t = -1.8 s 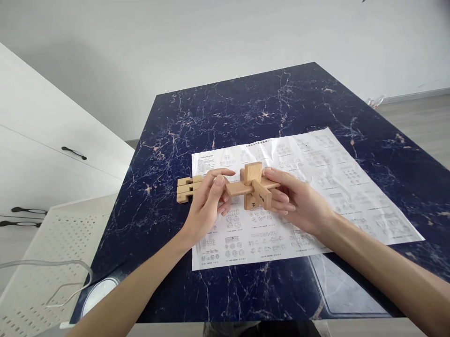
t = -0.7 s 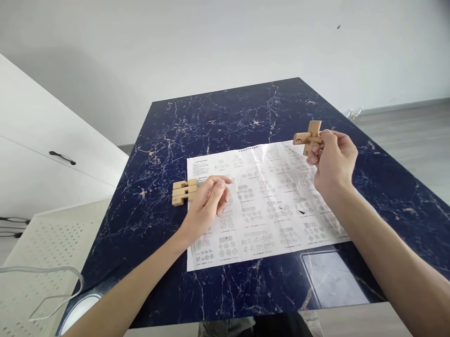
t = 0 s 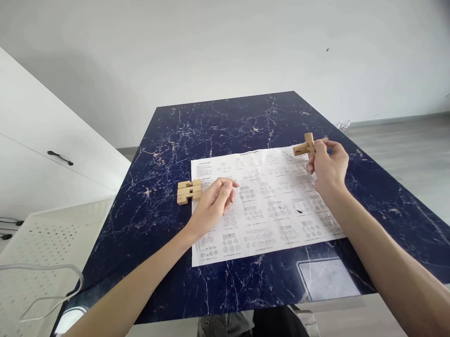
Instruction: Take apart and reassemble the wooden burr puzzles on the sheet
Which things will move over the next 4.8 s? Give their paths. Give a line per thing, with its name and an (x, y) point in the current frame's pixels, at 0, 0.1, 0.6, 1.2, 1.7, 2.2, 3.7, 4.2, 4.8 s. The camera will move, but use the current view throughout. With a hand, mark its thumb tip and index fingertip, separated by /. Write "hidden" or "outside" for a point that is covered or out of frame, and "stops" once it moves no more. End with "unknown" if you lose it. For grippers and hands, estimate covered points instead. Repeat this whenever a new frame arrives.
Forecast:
notched wooden bar marked 1: (189, 183) (189, 183) (189, 183) (189, 183) hidden hidden (233, 192) stops
notched wooden bar marked 2: (189, 191) (189, 191) (189, 191) (189, 191) hidden hidden (232, 202) stops
notched wooden bar marked 3: (188, 199) (188, 199) (188, 199) (188, 199) hidden hidden (227, 207) stops
left hand: (232, 183)/(238, 193) (232, 184)/(237, 195) (235, 187)/(239, 198) (237, 199)/(238, 204) (215, 184)/(205, 174) (213, 185)/(212, 179) (237, 217)/(229, 192) (230, 192)/(231, 191) (229, 191)/(230, 190)
right hand: (314, 139)/(319, 145) (308, 141)/(313, 147) (287, 152)/(285, 159) (254, 181)/(256, 186) (255, 181)/(254, 186) (254, 182)/(253, 187) (253, 182)/(252, 186) (243, 193)/(240, 191) (244, 184)/(241, 191)

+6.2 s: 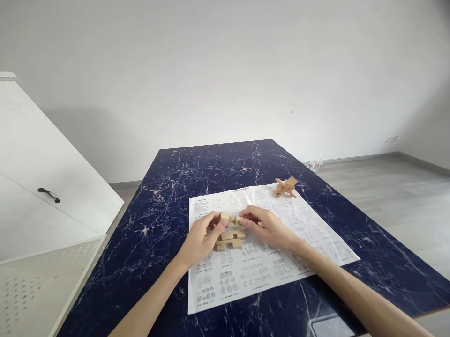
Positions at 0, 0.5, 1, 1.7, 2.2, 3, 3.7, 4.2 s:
notched wooden bar marked 1: (231, 220) (218, 205) (218, 206) (231, 222) (234, 210) (234, 208) (231, 213) (222, 222)
notched wooden bar marked 3: (229, 244) (229, 244) (230, 252) (231, 242) (238, 221) (235, 223) (242, 214) (244, 223)
left hand: (228, 221)/(228, 227) (212, 206)/(214, 219) (213, 206)/(214, 220) (230, 221)/(223, 229) (222, 218)/(224, 217) (224, 215)/(229, 220) (219, 213)/(214, 204) (214, 207)/(224, 219)
right hand: (241, 219)/(239, 221) (237, 250)/(235, 238) (236, 254)/(235, 246) (241, 246)/(238, 238) (245, 227)/(244, 224) (248, 210)/(245, 222) (247, 219)/(244, 231) (253, 230)/(245, 237)

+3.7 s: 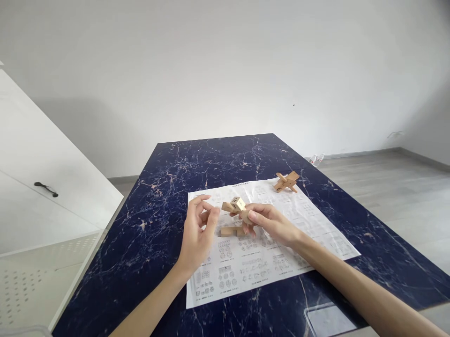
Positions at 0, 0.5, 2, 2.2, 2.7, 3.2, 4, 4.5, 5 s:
notched wooden bar marked 1: (230, 208) (221, 217) (233, 208) (231, 208) (233, 212) (235, 211) (235, 220) (237, 223) (237, 230)
notched wooden bar marked 3: (241, 209) (243, 218) (237, 215) (238, 214) (236, 216) stops
left hand: (217, 208)/(212, 198) (213, 202)/(222, 214) (233, 216)/(243, 216) (238, 219)/(244, 215) (241, 224)/(242, 210) (242, 224)/(239, 207) (246, 231)/(238, 207) (248, 235)/(240, 213) (237, 221)/(237, 216)
right hand: (247, 214)/(243, 226) (253, 225)/(244, 232) (248, 209)/(243, 222) (248, 209)/(239, 214) (242, 218)/(242, 218) (240, 219)/(245, 222) (241, 219)/(248, 225) (242, 218)/(250, 228) (241, 218)/(244, 227)

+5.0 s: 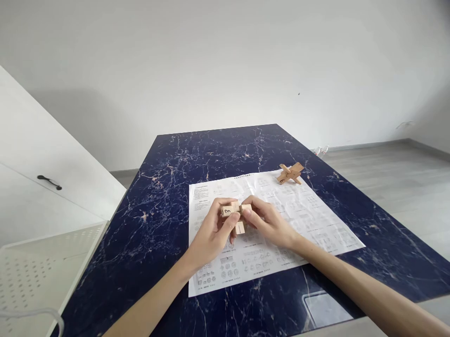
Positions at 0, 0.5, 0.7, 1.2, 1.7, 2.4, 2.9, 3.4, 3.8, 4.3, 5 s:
notched wooden bar marked 1: (238, 222) (236, 226) (238, 228) (239, 226) (235, 225) (239, 229) (241, 230) (235, 215) (217, 200) (224, 205) (229, 208)
notched wooden bar marked 2: hidden hidden hidden hidden hidden hidden hidden hidden (235, 224) (242, 206) (252, 209)
notched wooden bar marked 3: (236, 210) (235, 216) (235, 217) (238, 217) (236, 214) (237, 219) (239, 219) (233, 208) (213, 195) (220, 198) (225, 201)
left hand: (238, 213)/(238, 208) (237, 211)/(239, 212) (239, 212)/(239, 215) (239, 209)/(240, 220) (235, 204)/(241, 215) (238, 211)/(241, 218) (238, 211)/(241, 219) (250, 228)/(239, 204) (230, 208)/(218, 187) (241, 217)/(225, 190) (242, 219)/(230, 192)
right hand: (242, 209)/(245, 219) (242, 212)/(254, 228) (242, 211)/(255, 227) (241, 207)/(258, 229) (244, 205)/(256, 230) (242, 211)/(256, 226) (242, 211)/(259, 225) (250, 195)/(257, 221) (235, 228)/(240, 219) (247, 199)/(249, 207) (248, 196)/(244, 202)

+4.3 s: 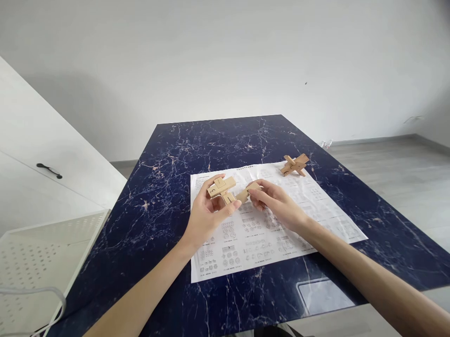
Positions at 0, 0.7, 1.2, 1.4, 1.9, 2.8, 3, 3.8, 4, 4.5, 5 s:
notched wooden bar marked 1: (226, 194) (231, 198) (234, 201) (234, 201) (229, 197) (226, 194) (229, 197) (235, 204) (236, 207) (237, 210) (238, 213)
notched wooden bar marked 2: (244, 196) (254, 199) (255, 198) (249, 196) (247, 202) (238, 195) (244, 194) (243, 198) (242, 199) (241, 202) (239, 203)
notched wooden bar marked 3: (221, 187) (227, 190) (230, 192) (230, 192) (225, 189) (222, 189) (224, 190) (230, 195) (231, 198) (232, 200) (232, 202)
left hand: (243, 206)/(227, 179) (245, 208)/(232, 181) (248, 213)/(236, 185) (248, 212)/(236, 185) (243, 204)/(231, 182) (240, 201)/(227, 181) (243, 206)/(229, 181) (247, 213)/(235, 186) (248, 216)/(239, 188) (249, 217)/(240, 190) (247, 218)/(242, 190)
right hand: (249, 188)/(251, 197) (250, 186)/(246, 192) (253, 183)/(239, 196) (249, 191)/(238, 193) (248, 197)/(235, 188) (246, 196)/(240, 196) (248, 195)/(243, 190) (249, 202)/(244, 197) (249, 202)/(244, 197) (248, 206)/(241, 201) (246, 211)/(239, 205)

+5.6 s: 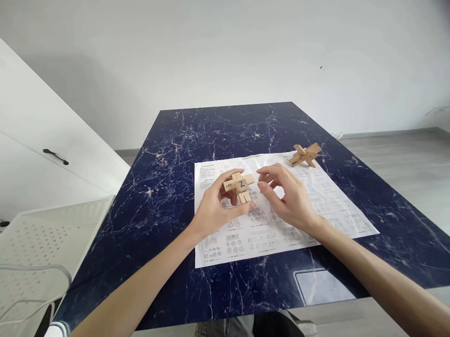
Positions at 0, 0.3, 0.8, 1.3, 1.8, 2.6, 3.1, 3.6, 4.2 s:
notched wooden bar marked 1: (243, 194) (247, 199) (250, 207) (250, 202) (248, 192) (295, 158) (301, 169) stops
notched wooden bar marked 2: (241, 184) (245, 189) (248, 196) (250, 203) (245, 197) (291, 164) (297, 171) stops
notched wooden bar marked 3: (237, 183) (242, 189) (249, 196) (244, 200) (242, 194) (300, 161) (305, 170) stops
left hand: (255, 205)/(245, 175) (259, 214)/(253, 180) (262, 226)/(261, 189) (259, 216)/(255, 185) (255, 209)/(254, 175) (247, 198)/(245, 181) (249, 199)/(249, 191) (249, 211)/(251, 217) (250, 210)/(252, 216)
right hand: (260, 184)/(257, 176) (256, 191)/(257, 188) (259, 196)/(269, 206) (255, 188)/(271, 208) (253, 186)/(272, 204) (286, 158)/(287, 167) (272, 167)/(277, 177) (252, 181)/(261, 196) (252, 180)/(261, 196)

